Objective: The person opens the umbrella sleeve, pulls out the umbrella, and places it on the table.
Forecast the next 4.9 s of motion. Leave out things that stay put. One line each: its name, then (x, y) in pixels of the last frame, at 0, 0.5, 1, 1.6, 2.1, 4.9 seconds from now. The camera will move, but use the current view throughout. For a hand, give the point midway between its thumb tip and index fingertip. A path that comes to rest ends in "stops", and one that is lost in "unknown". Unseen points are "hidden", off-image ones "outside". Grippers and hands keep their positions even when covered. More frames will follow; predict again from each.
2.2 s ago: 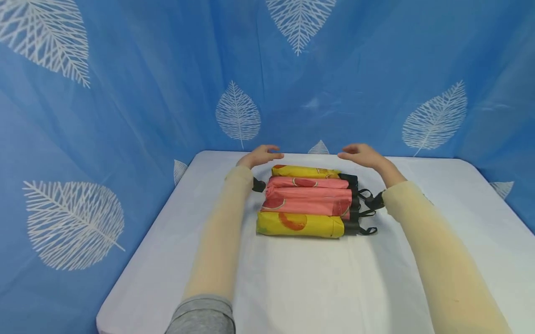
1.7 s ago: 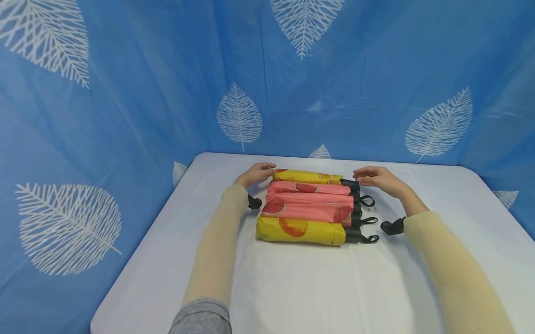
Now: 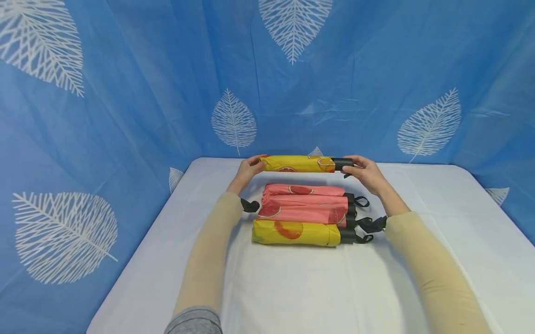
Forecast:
yellow fruit-print umbrella sleeve: (298, 164) (300, 163) (300, 163) (295, 161) (288, 162) (273, 178)
black folded umbrella with yellow tip: (343, 164) (344, 160) (345, 161) (347, 159) (344, 162) (365, 178)
left hand: (268, 159) (273, 155) (278, 154) (273, 152) (265, 152) (250, 169)
right hand: (345, 163) (347, 156) (348, 156) (358, 155) (366, 157) (409, 172)

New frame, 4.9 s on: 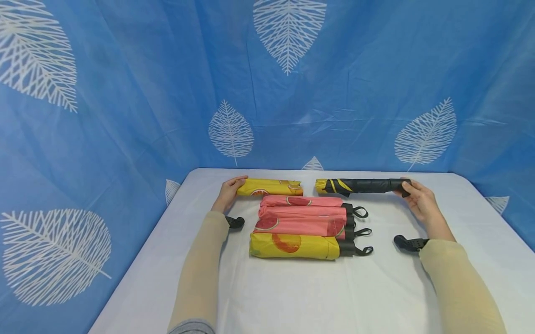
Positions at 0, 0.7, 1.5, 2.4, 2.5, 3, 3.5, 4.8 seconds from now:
pink watermelon-print umbrella sleeve: (302, 201) (302, 201) (302, 201) (299, 199) (299, 199) (298, 198) (294, 195) (300, 177)
black folded umbrella with pink tip: (348, 208) (348, 208) (348, 208) (344, 205) (343, 205) (343, 203) (339, 200) (353, 174)
left hand: (247, 178) (257, 175) (276, 198) (279, 199) (279, 199) (277, 196) (273, 188) (272, 173)
right hand: (406, 180) (404, 180) (401, 183) (400, 184) (401, 184) (401, 183) (406, 169) (351, 171)

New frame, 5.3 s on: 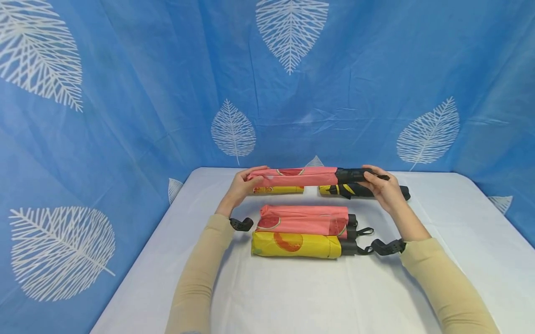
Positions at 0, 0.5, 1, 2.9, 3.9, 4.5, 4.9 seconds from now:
pink watermelon-print umbrella sleeve: (294, 176) (289, 176) (284, 177) (268, 192) (272, 195) stops
black folded umbrella with pink tip: (353, 175) (355, 177) (356, 179) hidden (366, 199) (365, 194) (366, 200)
left hand: (266, 172) (261, 174) (253, 179) (240, 191) (230, 175) (268, 204) (275, 211)
right hand: (366, 169) (377, 172) (384, 173) unknown

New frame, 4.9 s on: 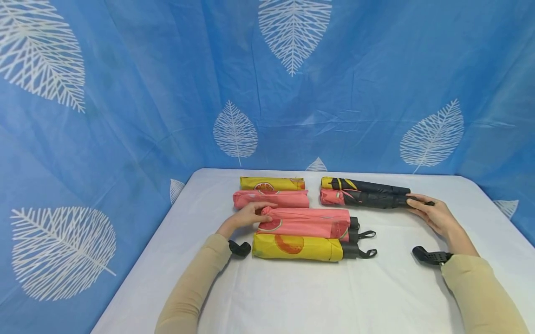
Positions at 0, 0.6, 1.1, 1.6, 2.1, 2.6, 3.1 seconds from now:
pink watermelon-print umbrella sleeve: (305, 213) (305, 214) (304, 213) (301, 210) (297, 197) (301, 193) (301, 194)
black folded umbrella with yellow tip: (354, 224) (355, 223) (352, 221) (350, 219) (350, 196) (355, 189) (356, 188)
left hand: (277, 213) (281, 213) (280, 212) (271, 213) (271, 197) (272, 193) (273, 192)
right hand: (409, 196) (409, 200) (410, 200) (416, 197) (409, 180) (362, 185) (353, 189)

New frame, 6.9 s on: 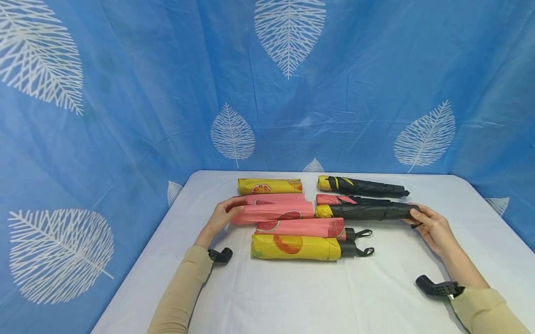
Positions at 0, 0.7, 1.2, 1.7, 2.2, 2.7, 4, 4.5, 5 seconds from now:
pink watermelon-print umbrella sleeve: (301, 227) (301, 227) (301, 227) (300, 227) (300, 227) (297, 226) (297, 206) stops
black folded umbrella with yellow tip: (350, 235) (350, 235) (350, 235) (350, 235) (349, 234) (347, 233) (353, 206) stops
left hand: (248, 203) (238, 195) (265, 221) (269, 228) (276, 231) (274, 224) (270, 204) stops
right hand: (414, 209) (410, 212) (408, 214) (408, 211) (406, 209) (407, 209) (368, 200) (356, 207) (354, 206)

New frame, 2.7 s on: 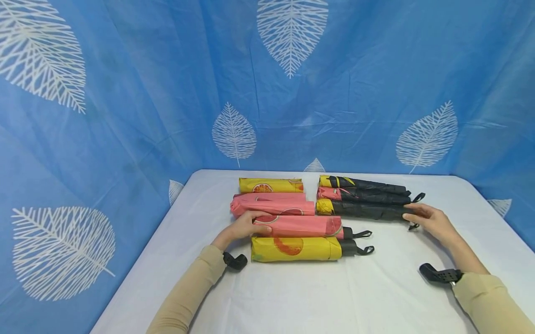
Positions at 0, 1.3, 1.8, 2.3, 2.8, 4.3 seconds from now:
pink watermelon-print umbrella sleeve: (298, 225) (299, 205) (299, 205) (301, 205) (298, 205) (276, 205)
black folded umbrella with yellow tip: (348, 233) (354, 206) (355, 207) (358, 206) (361, 202) (369, 209)
left hand: (275, 224) (271, 203) (272, 203) (272, 202) (267, 201) (242, 199)
right hand: (408, 210) (369, 201) (358, 207) (355, 206) (371, 197) (421, 204)

